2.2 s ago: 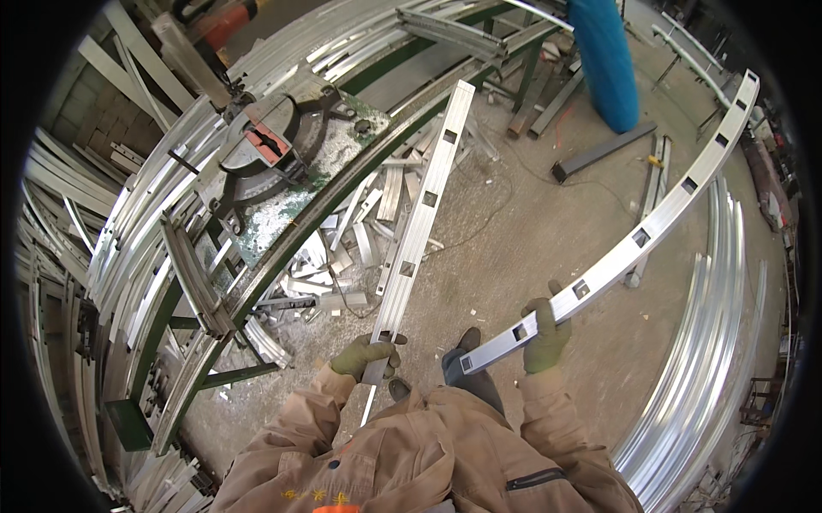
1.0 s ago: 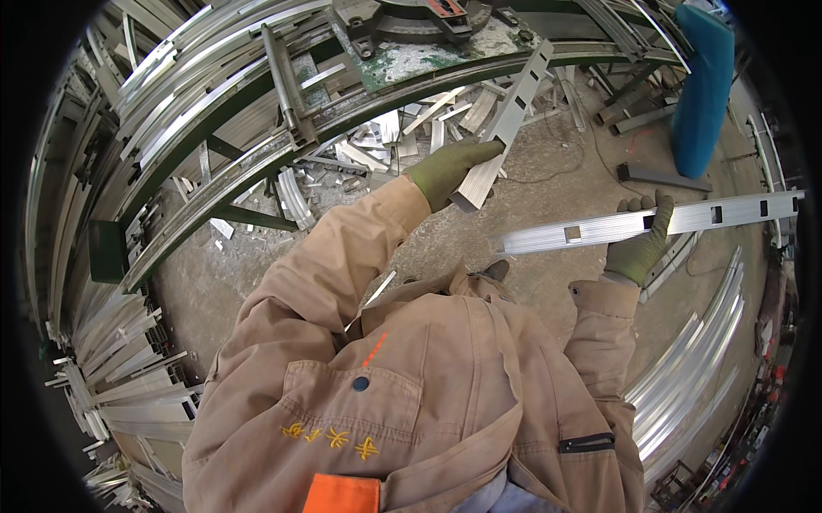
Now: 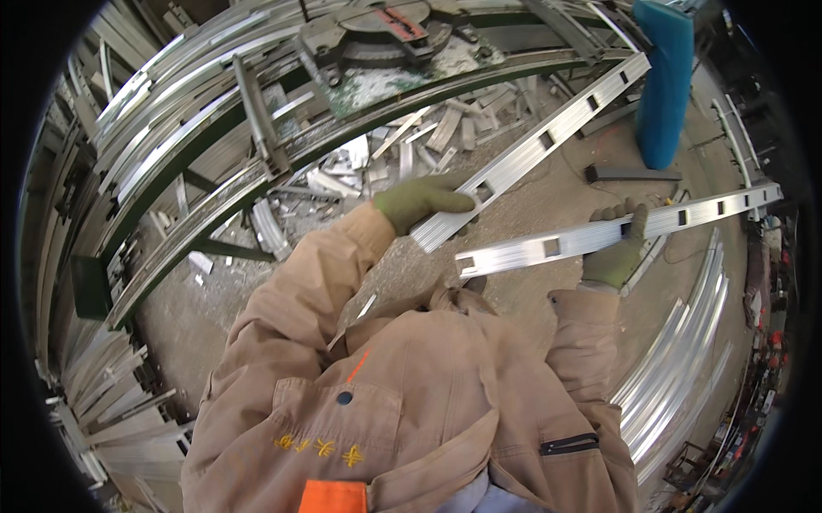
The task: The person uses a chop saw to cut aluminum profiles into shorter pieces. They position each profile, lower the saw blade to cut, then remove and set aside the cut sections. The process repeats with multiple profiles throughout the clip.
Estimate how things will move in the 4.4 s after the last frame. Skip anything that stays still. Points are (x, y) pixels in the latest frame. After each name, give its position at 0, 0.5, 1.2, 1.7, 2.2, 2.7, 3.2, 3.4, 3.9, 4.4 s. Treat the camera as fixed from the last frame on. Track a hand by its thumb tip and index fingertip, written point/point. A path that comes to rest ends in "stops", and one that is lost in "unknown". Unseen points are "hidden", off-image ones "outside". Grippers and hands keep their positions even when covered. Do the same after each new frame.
aluminum profile with square holes: (542, 144) (507, 153) (488, 136) (443, 151) (344, 151) (182, 200) (203, 194) (205, 188) (205, 193) (286, 132)
aluminum profile with square holes: (655, 223) (646, 216) (620, 189) (603, 194) (614, 204) (582, 166) (592, 173) (601, 182) (601, 209) (616, 235)
left hand: (468, 204)/(481, 187) (408, 239)/(425, 220) (378, 250)/(394, 232) (371, 205)/(389, 219) (287, 299)/(281, 281) (235, 306)/(238, 302) (249, 297)/(253, 294) (251, 294)/(254, 290) (230, 282)/(258, 273) (288, 283)/(289, 269)
right hand: (641, 209)/(625, 202) (613, 207)/(600, 205) (575, 187)/(567, 192) (577, 185)/(564, 186) (596, 182)/(581, 181) (569, 146)/(553, 151) (580, 153)/(563, 157) (589, 161)/(572, 163) (608, 186)/(593, 179) (595, 214)/(586, 221)

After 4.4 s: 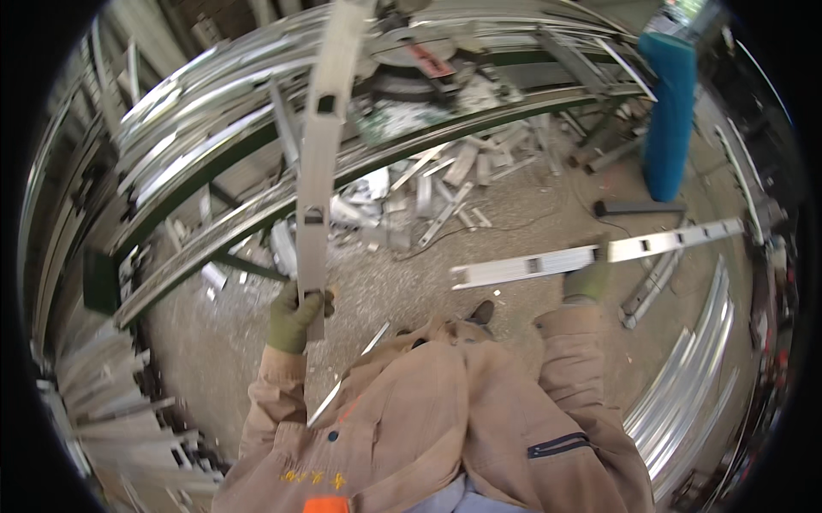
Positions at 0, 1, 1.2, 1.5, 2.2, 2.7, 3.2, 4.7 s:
aluminum profile with square holes: (320, 154) (473, 171) (475, 175) (471, 189) (485, 188) (490, 200) (435, 256) (437, 153)
aluminum profile with square holes: (619, 251) (621, 251) (619, 253) (622, 253) (626, 253) (617, 257) (509, 287) (506, 197)
left hand: (316, 295)/(316, 283) (453, 222)/(454, 228) (452, 225)/(453, 230) (452, 228)/(455, 233) (452, 225)/(458, 234) (433, 251)/(440, 244) (392, 314)/(389, 308) (405, 210)/(406, 211)
right hand: (599, 233)/(590, 241) (615, 236)/(599, 234) (614, 236)/(598, 236) (615, 236)/(600, 238) (619, 236)/(603, 237) (609, 244)/(599, 246) (521, 256)/(515, 260) (517, 170)/(503, 181)

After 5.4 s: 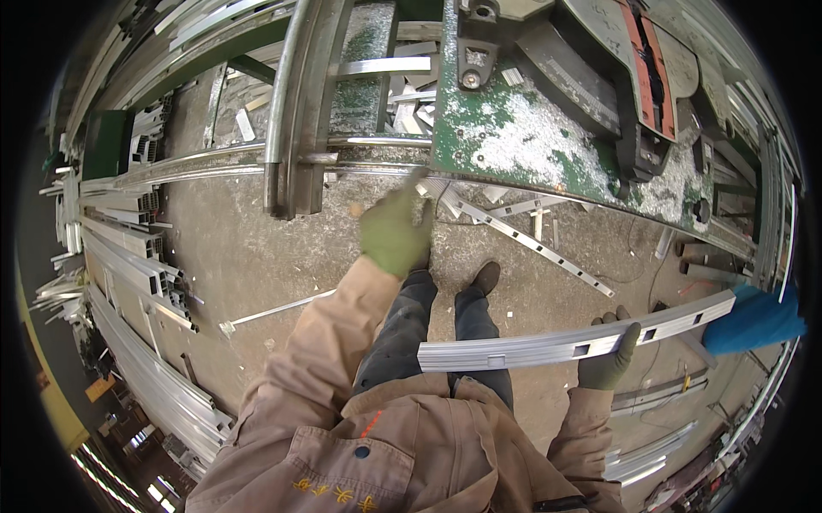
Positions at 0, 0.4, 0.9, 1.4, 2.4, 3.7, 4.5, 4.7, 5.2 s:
aluminum profile with square holes: (604, 339) (609, 263) (598, 226) (598, 220) (598, 218) (598, 218) (599, 233) (616, 279) (677, 275)
left hand: (425, 204)/(413, 170) (442, 234)/(441, 229) (480, 197)/(477, 193) (478, 195)/(472, 186) (471, 195)/(469, 185) (476, 195)/(472, 186) (475, 214)/(470, 200) (460, 240)/(464, 234) (386, 154)/(414, 140)
right hand: (636, 330)/(615, 309) (663, 269)/(643, 256) (652, 232)/(640, 224) (642, 224)/(636, 213) (635, 218)/(628, 210) (638, 220)/(631, 210) (635, 234)/(625, 226) (650, 280)/(638, 267) (726, 297)/(713, 264)

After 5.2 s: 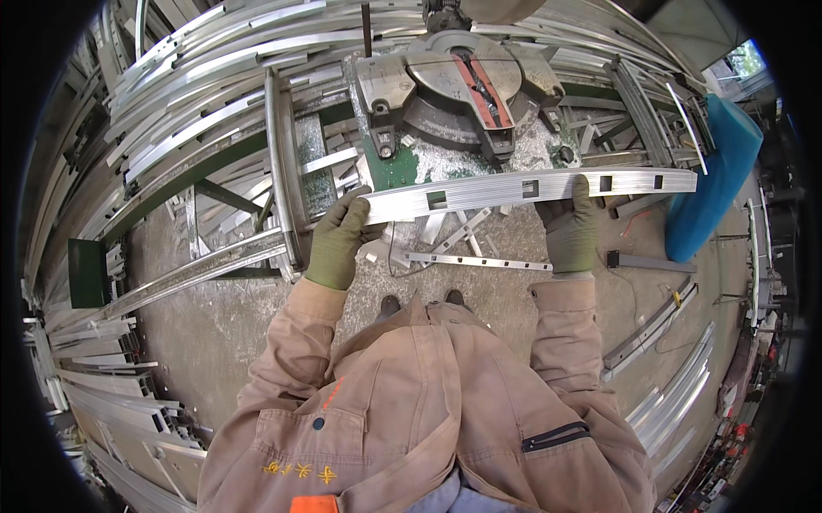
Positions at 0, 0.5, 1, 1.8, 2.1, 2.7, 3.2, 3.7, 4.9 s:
aluminum profile with square holes: (478, 262) (478, 262) (478, 262) (478, 262) (478, 262) (478, 262) (478, 262) (494, 261) (591, 268)
aluminum profile with square holes: (533, 187) (514, 177) (519, 182) (543, 209) (540, 212) (546, 326) (521, 368) (506, 395) (599, 319)
left hand: (361, 201)/(369, 193) (341, 200)/(342, 176) (349, 208)/(344, 174) (371, 224)/(364, 190) (384, 240)/(372, 195) (440, 334)/(440, 323) (451, 359)/(447, 351) (428, 272)/(423, 255) (469, 318)/(445, 298)
right hand: (581, 180)/(567, 173) (574, 170)/(557, 162) (567, 177)/(552, 166) (583, 198)/(571, 187) (594, 204)/(578, 193) (572, 314)/(560, 309) (525, 360)/(516, 364) (503, 386)/(493, 390) (592, 309)/(587, 309)

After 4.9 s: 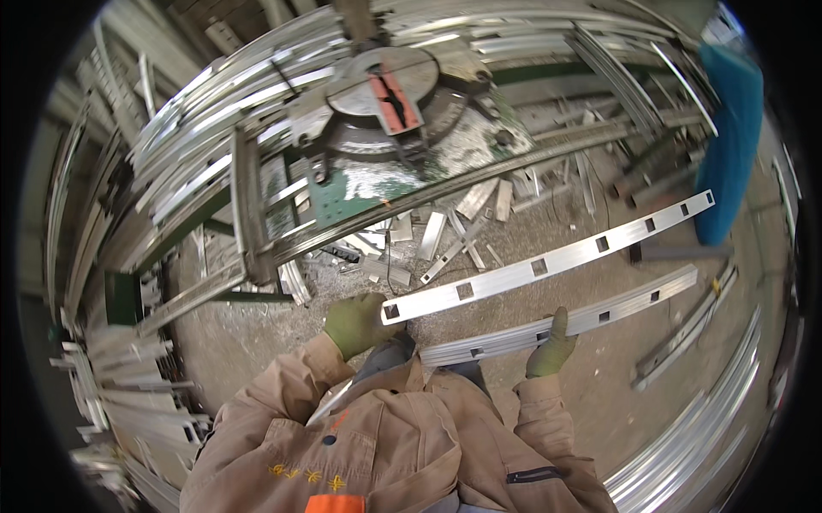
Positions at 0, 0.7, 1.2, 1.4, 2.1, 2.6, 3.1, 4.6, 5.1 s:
aluminum profile with square holes: (552, 262) (518, 93) (162, 170) (170, 191) (172, 213) (201, 191) (249, 166) (258, 160) (258, 162)
aluminum profile with square holes: (572, 322) (599, 215) (586, 140) (555, 116) (534, 92) (538, 90) (525, 95) stops
chop saw head with round blade guard: (357, 19) (357, 19) (357, 19) (357, 19) (357, 19) (357, 19) (357, 19) (357, 19) outside
left hand: (400, 324)/(379, 305) (343, 210)/(328, 187) (194, 192)/(207, 188) (185, 196)/(213, 194) (222, 168)/(242, 176) (246, 146)/(265, 160) (293, 115)/(320, 140) (310, 132)/(290, 126) (309, 130)/(292, 127)
right hand: (560, 310)/(558, 310) (562, 189)/(574, 179) (530, 143)/(553, 138) (539, 131)/(557, 120) (535, 107)/(548, 98) (535, 103)/(545, 97) (364, 107)/(370, 104) outside outside

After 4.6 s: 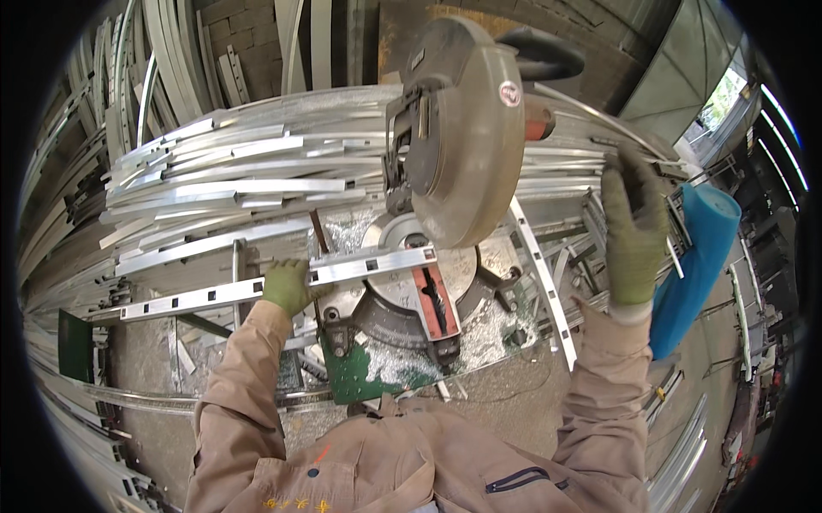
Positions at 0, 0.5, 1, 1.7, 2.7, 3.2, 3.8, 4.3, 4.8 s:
chop saw head with round blade guard: (462, 128) (475, 157) (492, 230) (502, 241) (496, 218) (498, 237) stops
right hand: (607, 178)/(622, 149) (520, 78)/(518, 49) (552, 237)/(553, 193) (551, 255)/(556, 215) (559, 207)/(558, 168) (552, 254)/(556, 216) (553, 254)/(557, 214) (560, 252)/(562, 213) (552, 258)/(558, 227)

